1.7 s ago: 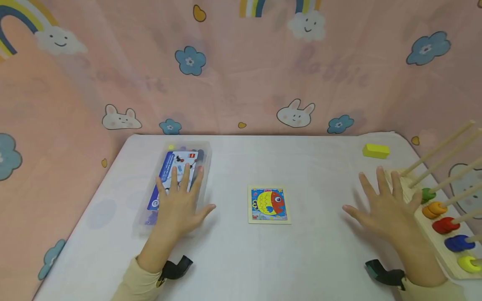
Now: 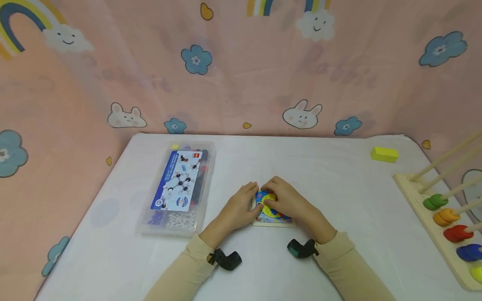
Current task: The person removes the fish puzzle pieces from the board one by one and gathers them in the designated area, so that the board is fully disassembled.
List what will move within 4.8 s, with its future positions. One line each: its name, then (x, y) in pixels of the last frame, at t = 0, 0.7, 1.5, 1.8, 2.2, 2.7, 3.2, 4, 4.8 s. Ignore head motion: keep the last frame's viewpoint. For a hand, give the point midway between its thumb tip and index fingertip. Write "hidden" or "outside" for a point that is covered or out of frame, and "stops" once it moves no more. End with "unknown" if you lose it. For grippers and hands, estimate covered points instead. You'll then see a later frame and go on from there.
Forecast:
blue corner puzzle piece with yellow patch: (261, 197) (261, 197) (261, 196) (263, 194) (264, 194) (281, 189) (305, 187) (310, 187) (309, 186)
right hand: (269, 195) (269, 196) (268, 193) (270, 192) (272, 191) (288, 186) (312, 185) (317, 184) (318, 182)

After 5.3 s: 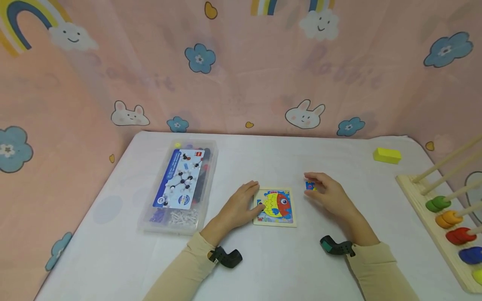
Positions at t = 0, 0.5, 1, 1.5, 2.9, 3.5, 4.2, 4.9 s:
yellow, red and blue edge puzzle piece: (274, 195) (274, 195) (274, 195) (273, 195) (273, 194) (275, 193) (308, 185) (329, 187)
right hand: (311, 182) (295, 187) (279, 191) (279, 196) (280, 193) (282, 192) (315, 184) (336, 185)

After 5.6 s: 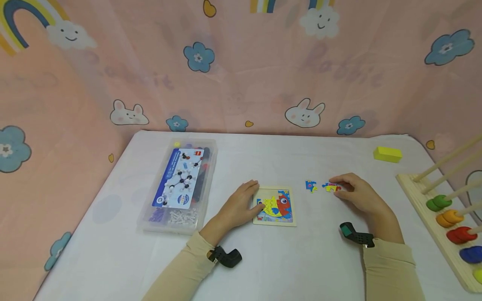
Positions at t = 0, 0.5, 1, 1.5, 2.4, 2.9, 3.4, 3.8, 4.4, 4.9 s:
blue and red fish-eye corner puzzle piece: (284, 196) (284, 196) (284, 196) (284, 196) (284, 196) (284, 196) (284, 195) (285, 195) (294, 191) (321, 185)
right hand: (337, 186) (337, 182) (315, 181) (293, 190) (289, 197) (289, 196) (290, 194) (291, 193) (301, 189) (328, 183)

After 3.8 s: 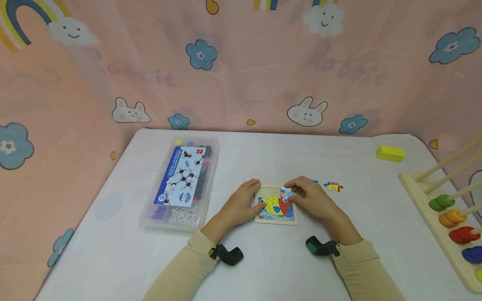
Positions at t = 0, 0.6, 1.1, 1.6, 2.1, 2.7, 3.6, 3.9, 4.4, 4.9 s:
blue and red fish-eye corner puzzle piece: (286, 194) (296, 190) (323, 184) (349, 185) (354, 188) stops
right hand: (293, 192) (303, 188) (330, 182) (355, 181) (361, 185) (359, 187) (333, 176) (311, 179) (275, 195) (269, 201)

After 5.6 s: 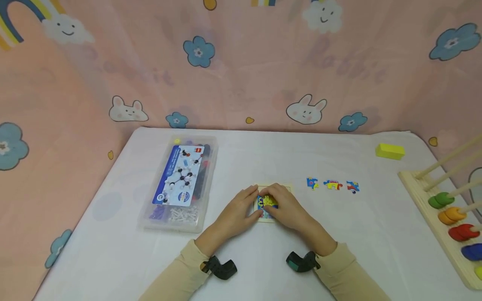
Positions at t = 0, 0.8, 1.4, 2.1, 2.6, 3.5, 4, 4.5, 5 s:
yellow and blue fish-tail puzzle piece: (264, 201) (269, 199) (300, 197) (315, 199) stops
right hand: (268, 200) (272, 198) (303, 196) (318, 198) (318, 199) (317, 196) (307, 198) (292, 200) (281, 200)

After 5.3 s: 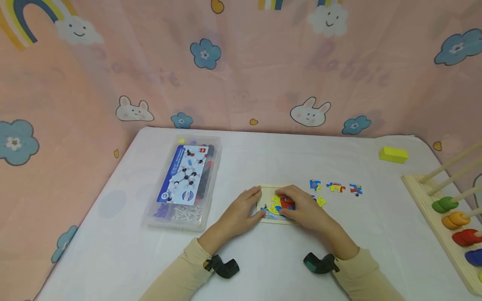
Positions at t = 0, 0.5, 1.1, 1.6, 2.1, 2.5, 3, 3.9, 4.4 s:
yellow fish-body puzzle piece: (277, 203) (277, 203) (277, 202) (277, 202) (288, 201) (310, 200) (338, 202) stops
right hand: (283, 201) (284, 201) (285, 200) (285, 199) (295, 196) (318, 197) (343, 200) stops

